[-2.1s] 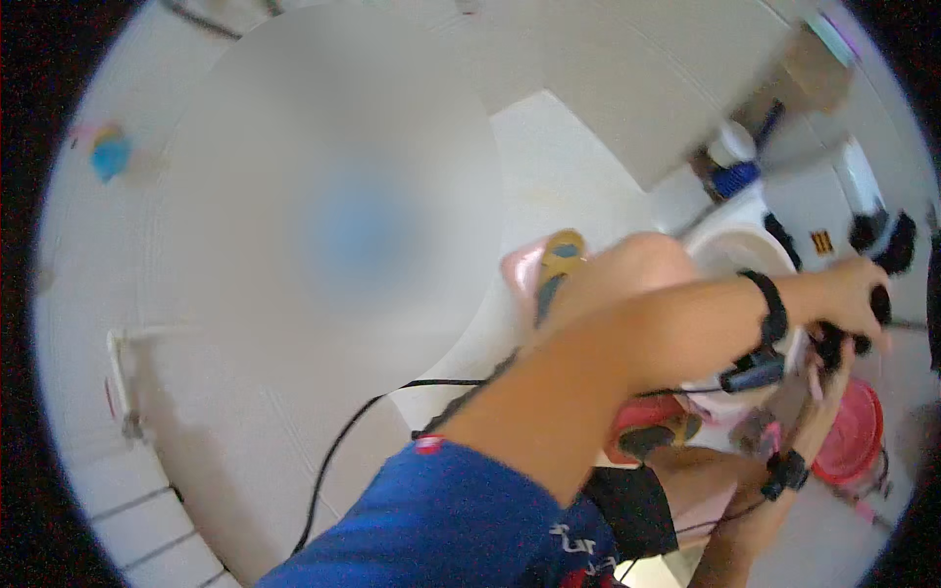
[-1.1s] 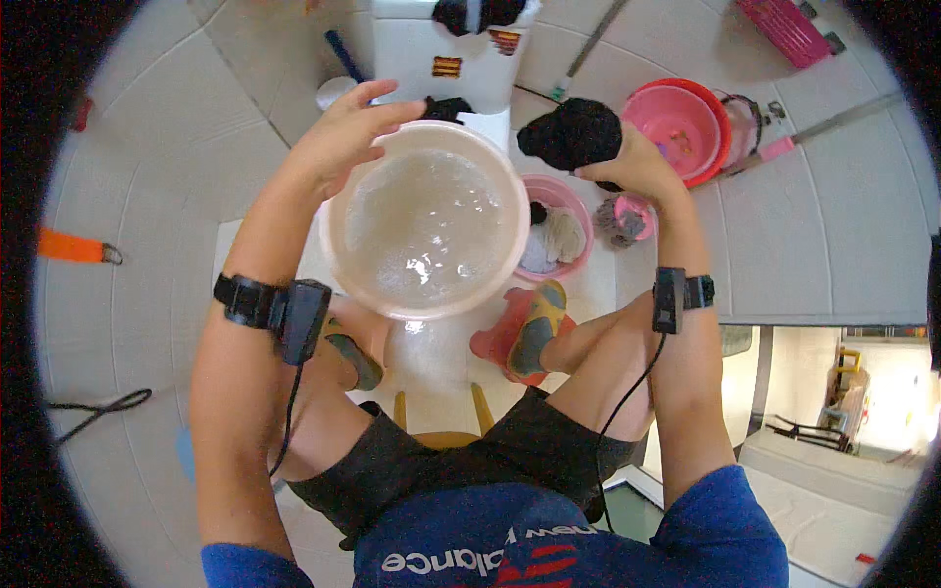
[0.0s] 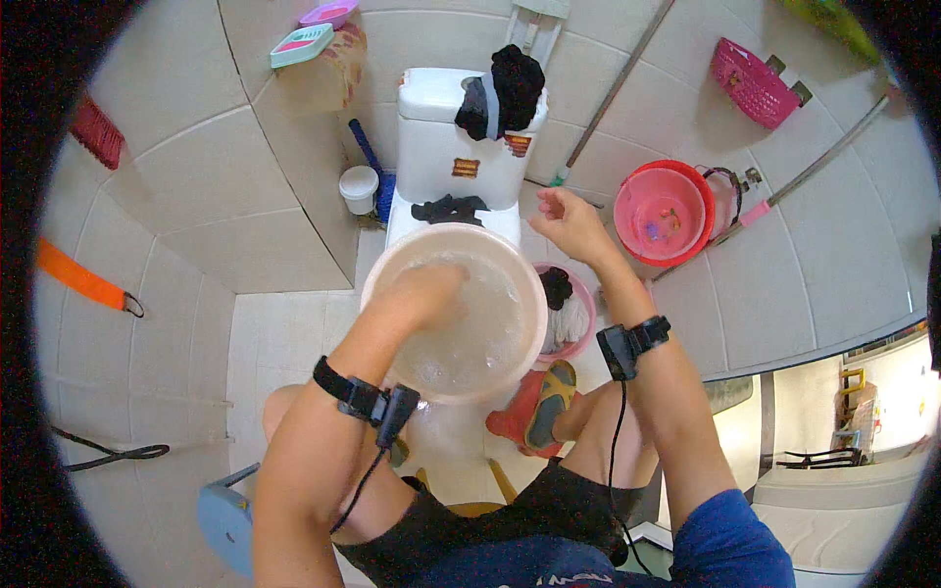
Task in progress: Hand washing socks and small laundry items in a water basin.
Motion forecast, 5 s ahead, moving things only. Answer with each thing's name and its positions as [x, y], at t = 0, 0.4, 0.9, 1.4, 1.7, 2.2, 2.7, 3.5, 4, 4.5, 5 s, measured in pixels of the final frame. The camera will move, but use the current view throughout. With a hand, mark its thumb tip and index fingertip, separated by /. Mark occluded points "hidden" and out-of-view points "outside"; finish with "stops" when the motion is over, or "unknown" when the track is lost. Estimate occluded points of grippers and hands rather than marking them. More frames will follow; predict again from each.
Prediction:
gray underwear with blue waistband: [479, 107] [479, 107] [492, 115] [527, 80] [536, 167] [454, 267] [397, 229] [387, 232] [312, 194] [400, 207] [357, 217]
black underwear: [516, 82] [516, 82] [516, 72] [535, 42] [523, 82] [495, 209] [528, 228] [478, 292] [462, 270] [441, 290] [527, 272]
left hand: [458, 309]/[460, 277] [457, 315]/[460, 300] [449, 323]/[449, 318] [465, 312]/[464, 292] [454, 190]/[420, 174] [471, 247]/[465, 194] [382, 184]/[392, 166] [393, 188]/[400, 183] [263, 155]/[286, 131] [369, 160]/[387, 132] [336, 173]/[353, 161]
right hand: [530, 220]/[541, 199] [507, 121]/[517, 117] [481, 95]/[534, 57] [537, 55]/[552, 44] [556, 112]/[550, 99] [501, 213]/[504, 183] [560, 212]/[517, 206] [475, 285]/[463, 302] [505, 298]/[512, 294] [438, 301]/[434, 256] [567, 214]/[546, 215]

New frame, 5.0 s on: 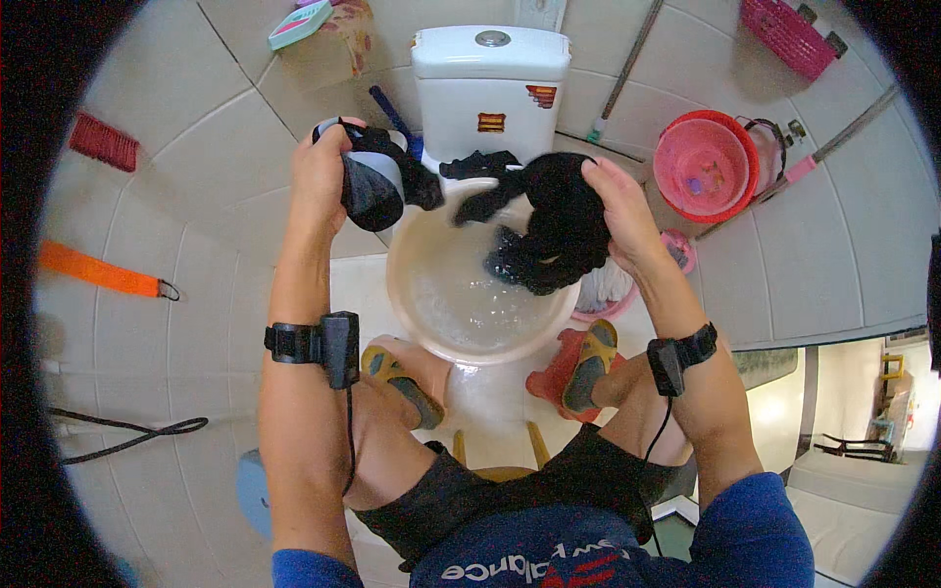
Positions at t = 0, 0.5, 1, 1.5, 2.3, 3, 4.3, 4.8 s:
gray underwear with blue waistband: [372, 179] [367, 165] [410, 200] [462, 172] [543, 20] [525, 54] stops
black underwear: [551, 223] [514, 247] [489, 282] [489, 282] [489, 282] [472, 255] [439, 259] [436, 266]
dark sock: [469, 165] [469, 165] [469, 165] [469, 165] [469, 165] [471, 165] outside [462, 40]
left hand: [344, 138]/[361, 124] [331, 131]/[359, 110] [395, 139]/[411, 138] [426, 165]/[430, 140] [456, 226]/[446, 183] [478, 283]/[465, 254] [473, 276]/[464, 259] [470, 269]/[468, 254]
right hand: [591, 161]/[570, 163] [512, 244]/[497, 219] [429, 262]/[457, 190] [494, 172]/[498, 154] [537, 4]/[544, 11] [503, 169]/[483, 142] outside [476, 46]/[476, 23]

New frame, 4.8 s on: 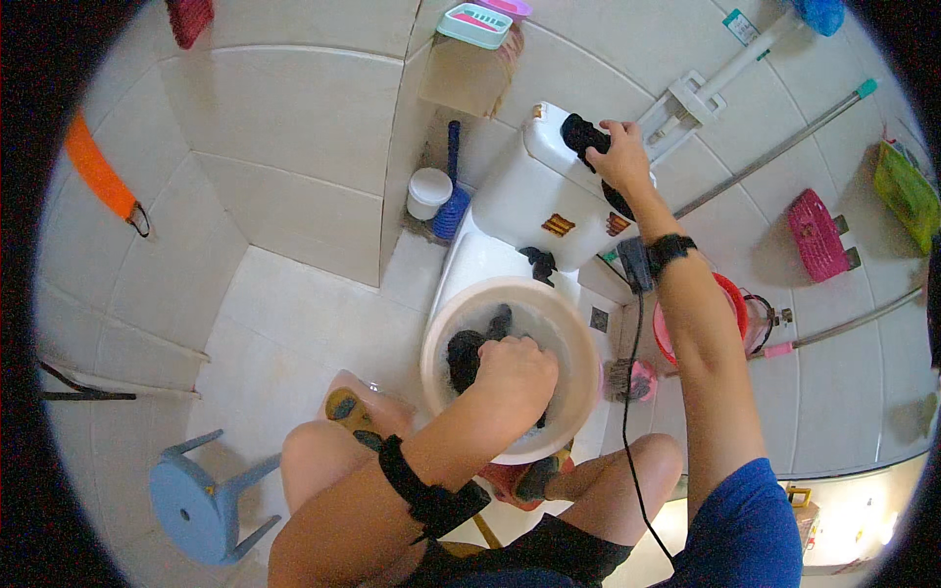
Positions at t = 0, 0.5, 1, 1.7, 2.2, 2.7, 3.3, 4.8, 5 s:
black underwear: [476, 353] [482, 355] [484, 356] [476, 357] [504, 398] [504, 371] [512, 355] [551, 360] [557, 369]
dark sock: [540, 265] [538, 261] [546, 261] [636, 112] [598, 136] stops
left hand: [534, 382]/[533, 365] [547, 384]/[544, 372] [553, 382]/[548, 371] [547, 386]/[542, 373] [513, 345]/[509, 329] [531, 357]/[529, 327] [494, 346]/[503, 330] [600, 326]/[590, 315] [590, 339]/[579, 326]
right hand: [594, 154]/[604, 131] [529, 275]/[538, 260] [544, 268]/[547, 262] [633, 113]/[642, 95] [581, 238]/[584, 222] [525, 386]/[525, 364] [553, 352]/[555, 329] [613, 342]/[603, 324] [615, 360]/[601, 348]

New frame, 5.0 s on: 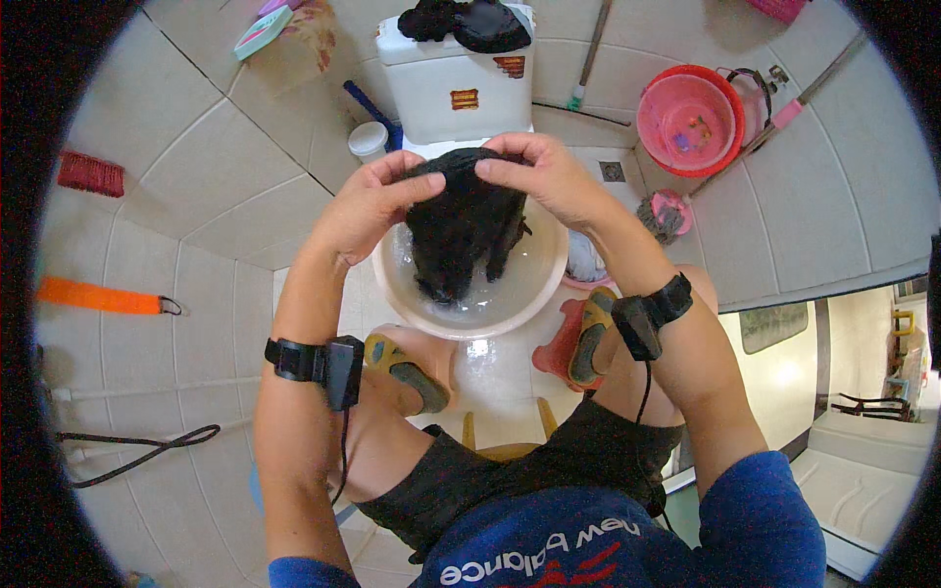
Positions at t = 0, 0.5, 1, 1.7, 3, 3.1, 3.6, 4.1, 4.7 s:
black underwear: [463, 220] [442, 211] [437, 200] [460, 239] [454, 245] [448, 246] [462, 245] [467, 248] [472, 228]
left hand: [432, 172]/[431, 168] [364, 123]/[348, 125] [334, 135]/[328, 127] [462, 296]/[473, 261] [473, 188]/[472, 185] [471, 175]/[468, 167] [454, 166]/[452, 162] [450, 139]/[451, 165] [453, 214]/[440, 198]
right hand: [479, 176]/[471, 175] [517, 231]/[510, 216] [513, 157]/[504, 154] [508, 270]/[483, 245] [481, 174]/[451, 189] [487, 170]/[455, 185] [526, 135]/[507, 153] [486, 220]/[488, 185] [498, 214]/[488, 188]

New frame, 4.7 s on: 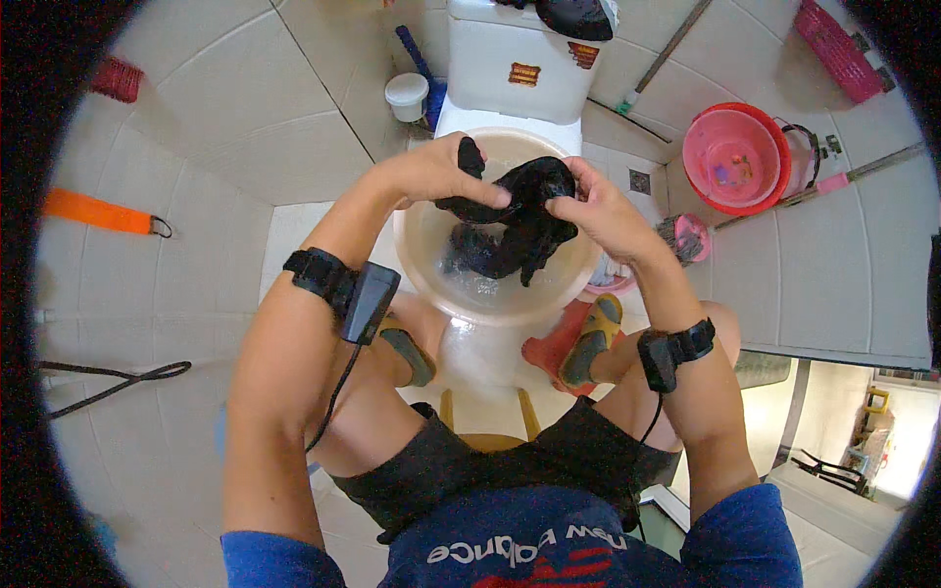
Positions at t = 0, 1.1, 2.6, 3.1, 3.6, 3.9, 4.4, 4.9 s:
black underwear: [515, 210] [499, 236] [486, 234] [513, 196] [528, 219] [526, 226] [527, 212] [504, 213]
left hand: [500, 190]/[485, 169] [462, 233]/[474, 194] [479, 210]/[482, 172] [526, 174]/[525, 178] [527, 145]/[540, 148] [537, 155]/[534, 150] [549, 146]/[540, 134] [524, 113]/[520, 140]
right hand: [548, 203]/[541, 172] [533, 251]/[524, 211] [521, 202]/[508, 184] [544, 139]/[529, 142] [541, 131]/[515, 130] [569, 130]/[526, 134] [616, 103]/[569, 105] [524, 210]/[524, 175]

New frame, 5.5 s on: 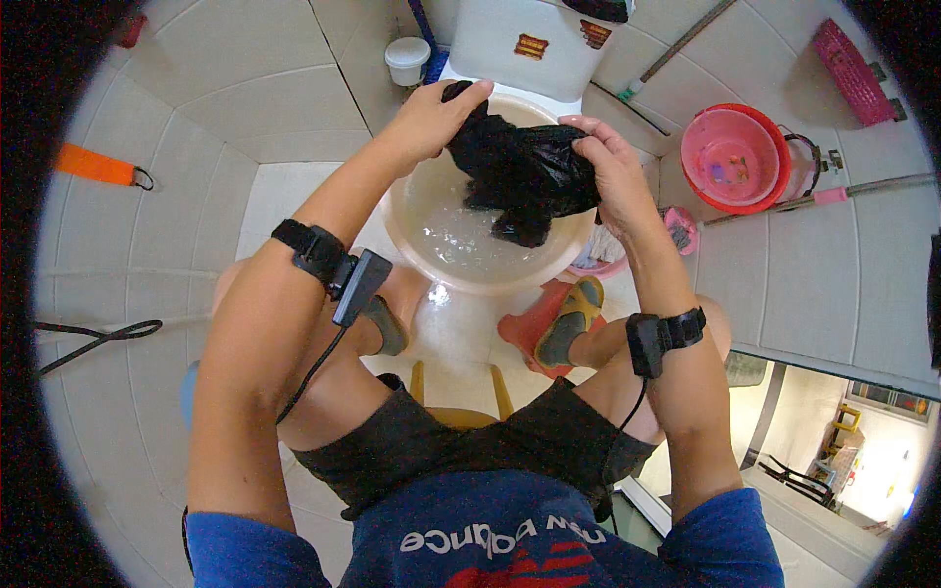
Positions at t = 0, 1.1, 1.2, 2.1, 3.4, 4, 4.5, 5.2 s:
black underwear: [522, 169] [490, 204] [487, 187] [505, 128] [494, 130] [502, 147] [507, 153] [496, 166]
left hand: [490, 97]/[475, 111] [464, 231]/[480, 170] [459, 222]/[465, 154] [529, 103]/[529, 91] [501, 79]/[503, 92] [538, 90]/[529, 105] [535, 111]/[531, 103] [528, 123]/[517, 126]
right hand: [574, 144]/[559, 125] [504, 197]/[496, 171] [498, 163]/[482, 142] [488, 183]/[490, 134] [537, 118]/[492, 118] [526, 116]/[495, 118] [551, 108]/[491, 126] [459, 191]/[455, 182]

